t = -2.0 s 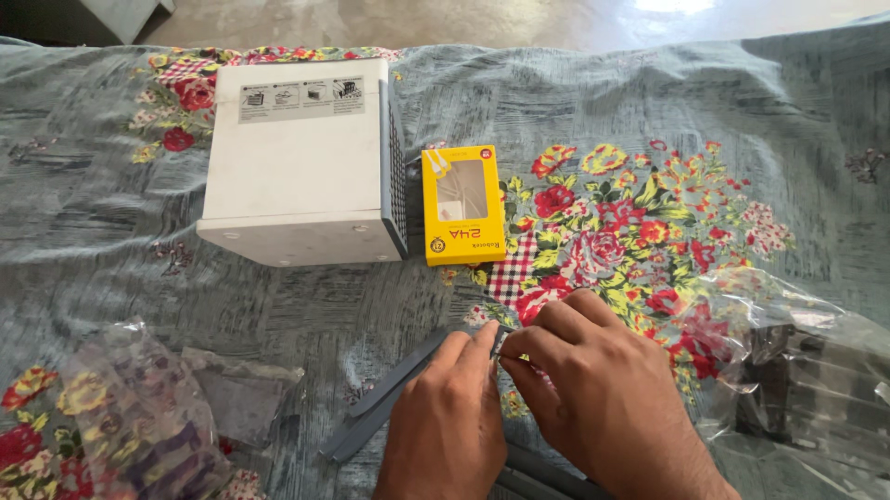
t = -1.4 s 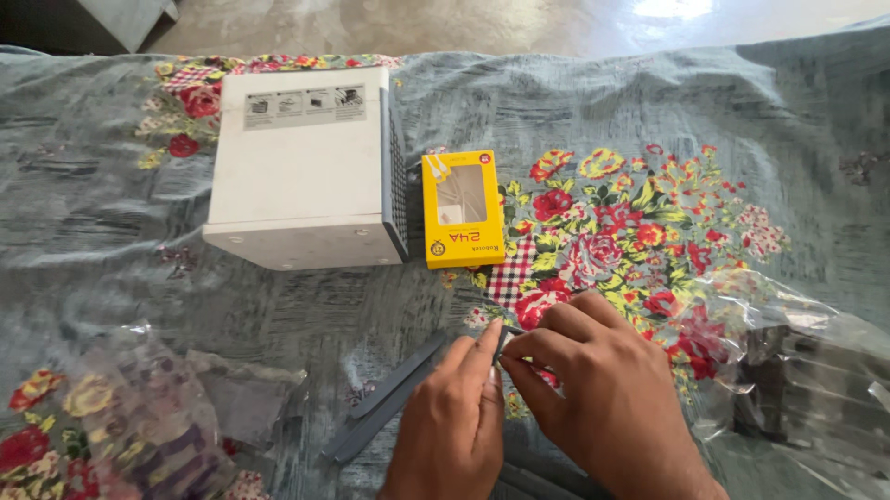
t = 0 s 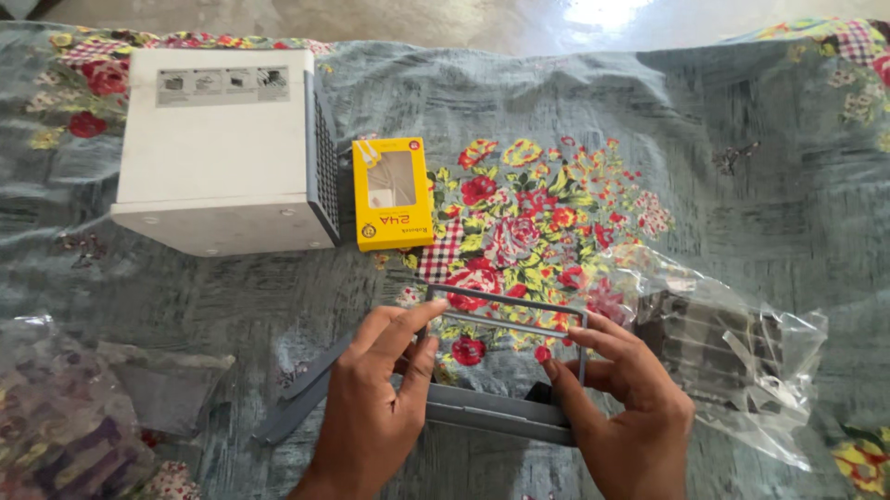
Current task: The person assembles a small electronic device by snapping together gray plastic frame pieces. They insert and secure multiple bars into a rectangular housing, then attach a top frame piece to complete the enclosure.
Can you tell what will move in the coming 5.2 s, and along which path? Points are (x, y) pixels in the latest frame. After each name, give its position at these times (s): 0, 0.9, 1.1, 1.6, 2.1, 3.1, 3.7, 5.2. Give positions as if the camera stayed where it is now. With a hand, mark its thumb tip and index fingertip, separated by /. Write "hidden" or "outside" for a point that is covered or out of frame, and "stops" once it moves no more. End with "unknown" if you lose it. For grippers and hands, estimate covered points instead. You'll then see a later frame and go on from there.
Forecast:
gray rectangular plastic housing frame: (501, 368) (493, 364) (490, 359) (494, 383) (490, 384) stops
left hand: (433, 340)/(443, 304) (546, 359)/(566, 320) (544, 350)/(546, 331) (536, 348)/(527, 341) (534, 343)/(523, 337) (525, 353)/(513, 343) (524, 353)/(512, 343) (466, 322)/(459, 291)
right hand: (556, 367)/(578, 334) (561, 360)/(585, 323) (563, 361)/(589, 316) (572, 358)/(584, 320) (567, 356)/(575, 320) (568, 356)/(577, 321) (565, 359)/(575, 323) (553, 354)/(561, 316)

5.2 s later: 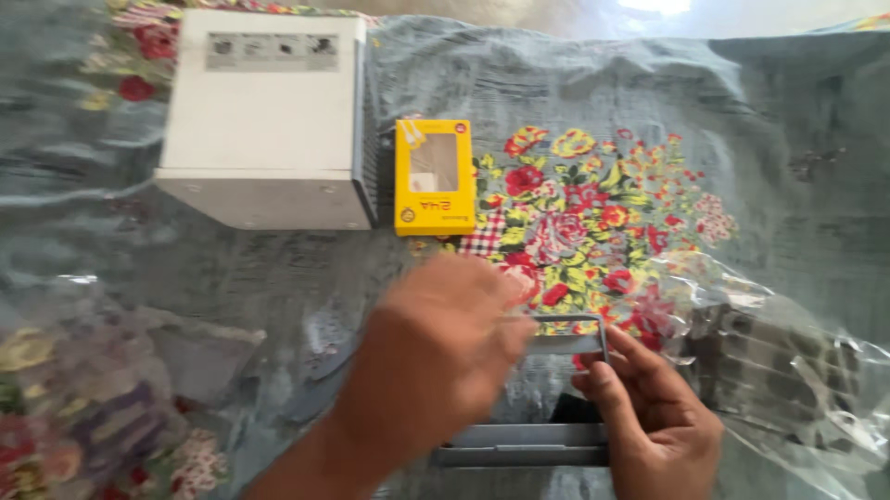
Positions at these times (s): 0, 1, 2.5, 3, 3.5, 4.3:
gray rectangular plastic housing frame: (523, 394) (523, 380) (522, 379) (522, 380) (523, 381) (529, 357)
gray plastic slat: (535, 343) (529, 334) (529, 333) (528, 333) (528, 334) (538, 315)
left hand: (520, 333)/(514, 298) (453, 346)/(444, 296) (451, 347)/(444, 303) (451, 347)/(444, 303) (451, 347)/(444, 303) (459, 314)/(456, 269)
right hand: (599, 370)/(609, 329) (609, 372)/(606, 349) (596, 384)/(590, 364) (599, 385)/(581, 337) (597, 388)/(582, 343) (595, 376)/(579, 349)

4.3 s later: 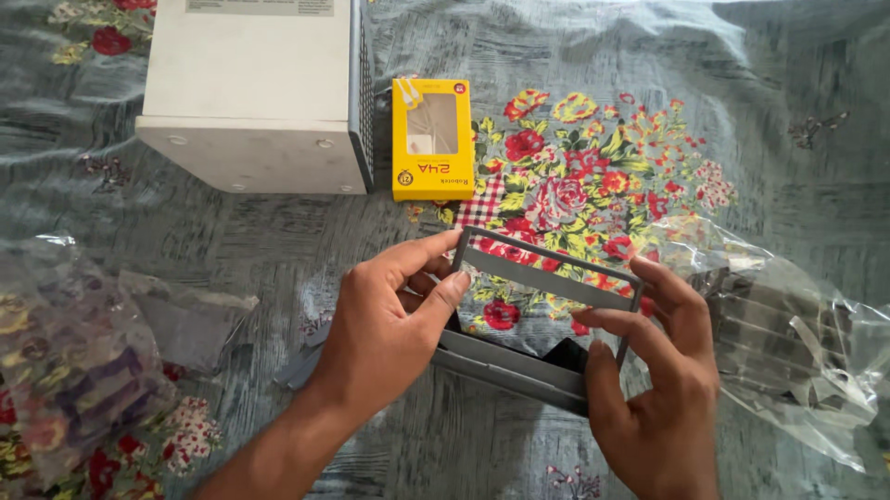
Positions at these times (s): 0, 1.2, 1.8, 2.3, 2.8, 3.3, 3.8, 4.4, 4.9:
gray rectangular plastic housing frame: (535, 324) (561, 290) (532, 305) (531, 290) (537, 295) stops
gray plastic slat: (545, 281) (570, 247) (538, 263) (535, 246) stops
gray plastic slat: hidden hidden (377, 295) (400, 241) (506, 294) (552, 301) (575, 314) (571, 298) (573, 298)
left hand: (463, 280)/(460, 234) (403, 254)/(396, 237) (361, 307)/(367, 299) (400, 223)/(403, 229) (481, 289)/(478, 294) (468, 276)/(490, 300) (478, 294)/(490, 281) (467, 276)/(480, 276) (441, 263)/(481, 273)
right hand: (601, 342)/(586, 316) (644, 298)/(649, 283) (616, 309)/(621, 293) (622, 308)/(622, 289) (557, 361)/(602, 317) (627, 345)/(615, 328) (665, 321)/(637, 324) (634, 321)/(647, 288) (638, 318)/(651, 289)

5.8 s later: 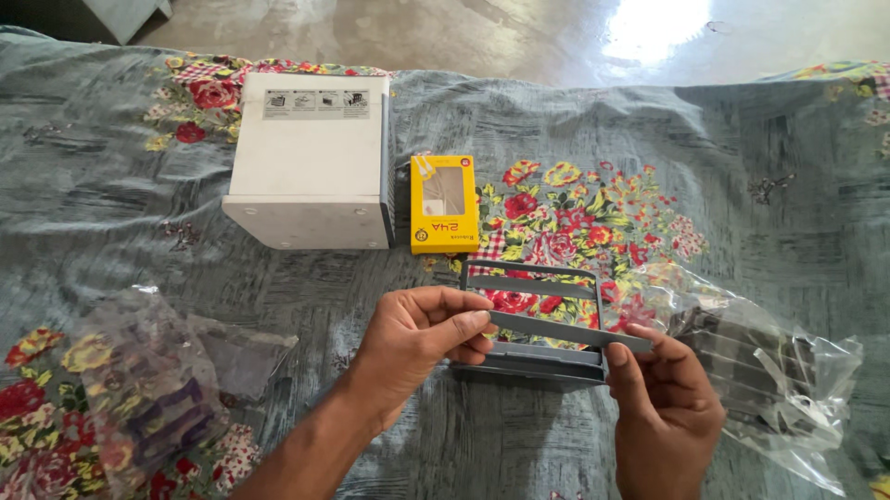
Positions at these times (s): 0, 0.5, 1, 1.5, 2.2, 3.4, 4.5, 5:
gray plastic slat: (567, 332) (564, 330) (560, 323) (563, 321) (559, 322) (560, 322) (571, 332) (576, 353)
left hand: (479, 315)/(489, 311) (478, 315)/(488, 311) (474, 309)/(484, 303) (477, 311)/(486, 305) (476, 311)/(484, 304) (481, 312)/(486, 309) (494, 329)/(499, 322) (479, 316)/(479, 276)
right hand: (616, 349)/(632, 330) (614, 351)/(637, 319) (617, 345)/(635, 312) (625, 339)/(636, 308) (618, 342)/(633, 308) (619, 342)/(633, 310) (624, 344)/(639, 311) (636, 347)/(638, 316)

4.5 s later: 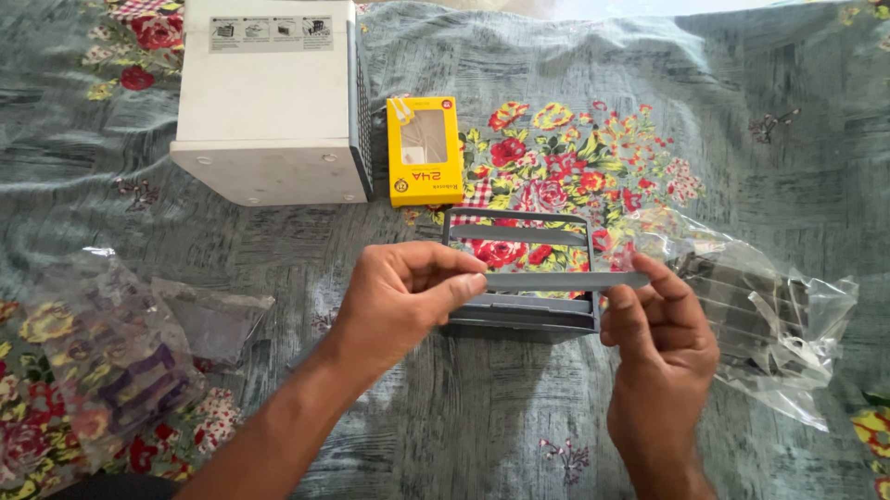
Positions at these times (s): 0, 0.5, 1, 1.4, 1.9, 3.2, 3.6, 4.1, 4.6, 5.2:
gray rectangular plastic housing frame: (519, 275) (521, 276) (516, 289) (507, 323) (511, 310) (514, 312) (514, 311) (527, 315) (519, 314) (498, 314)
gray plastic slat: (519, 235) (524, 235) (505, 252) (499, 297) (493, 302) (493, 301) (491, 300) (506, 301) (494, 294) (477, 299)
gray plastic slat: (563, 281) (568, 303) (551, 324) (536, 340) (529, 327) (508, 330) (500, 329) (499, 323) (494, 313) (489, 313)
left hand: (480, 279)/(486, 273) (465, 267)/(464, 225) (468, 281)/(472, 231) (456, 325)/(436, 321) (458, 368)/(436, 356) (460, 368)/(435, 361) (456, 365)/(432, 361) (495, 327)/(498, 268) (517, 294)/(504, 292) (508, 288)/(486, 299)
right hand: (619, 292)/(635, 256) (632, 294)/(634, 262) (614, 300)/(612, 281) (592, 307)/(598, 283) (580, 301)/(583, 285) (553, 302)/(550, 285) (541, 305)/(533, 290) (542, 289)/(532, 275) (527, 283)/(524, 272) (539, 253)/(548, 232)

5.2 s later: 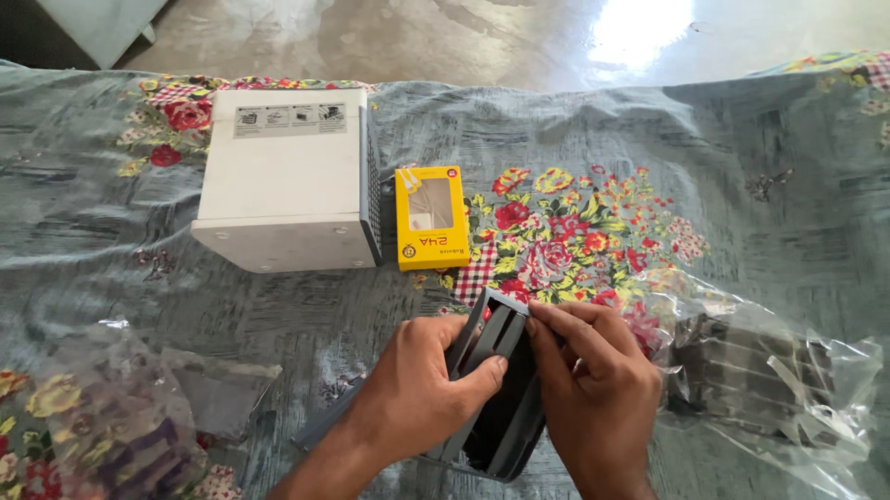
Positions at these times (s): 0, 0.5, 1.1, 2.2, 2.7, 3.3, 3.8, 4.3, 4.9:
gray rectangular plastic housing frame: (494, 387) (493, 383) (493, 383) (492, 382) (492, 386) (492, 385) (494, 372) stops
gray plastic slat: (473, 372) (472, 370) (472, 369) (470, 369) (471, 370) (472, 368) (464, 354) (461, 349) (459, 348)
gray plastic slat: (485, 386) (482, 382) (483, 382) (481, 383) (482, 383) (482, 382) (474, 373) stops
left hand: (503, 362)/(482, 371) (499, 358)/(472, 370) (497, 360)/(466, 378) (497, 356)/(468, 374) (499, 358)/(472, 374) (496, 356)/(475, 370) (483, 341)/(471, 356) (468, 328)/(462, 352) (465, 330)/(459, 338)
right hand: (533, 323)/(541, 303) (536, 319)/(544, 299) (535, 318)/(544, 299) (536, 317)/(542, 300) (533, 320)/(542, 300) (533, 319)/(541, 299) (501, 346)/(511, 323) (487, 354)/(501, 320) (488, 357)/(499, 326)

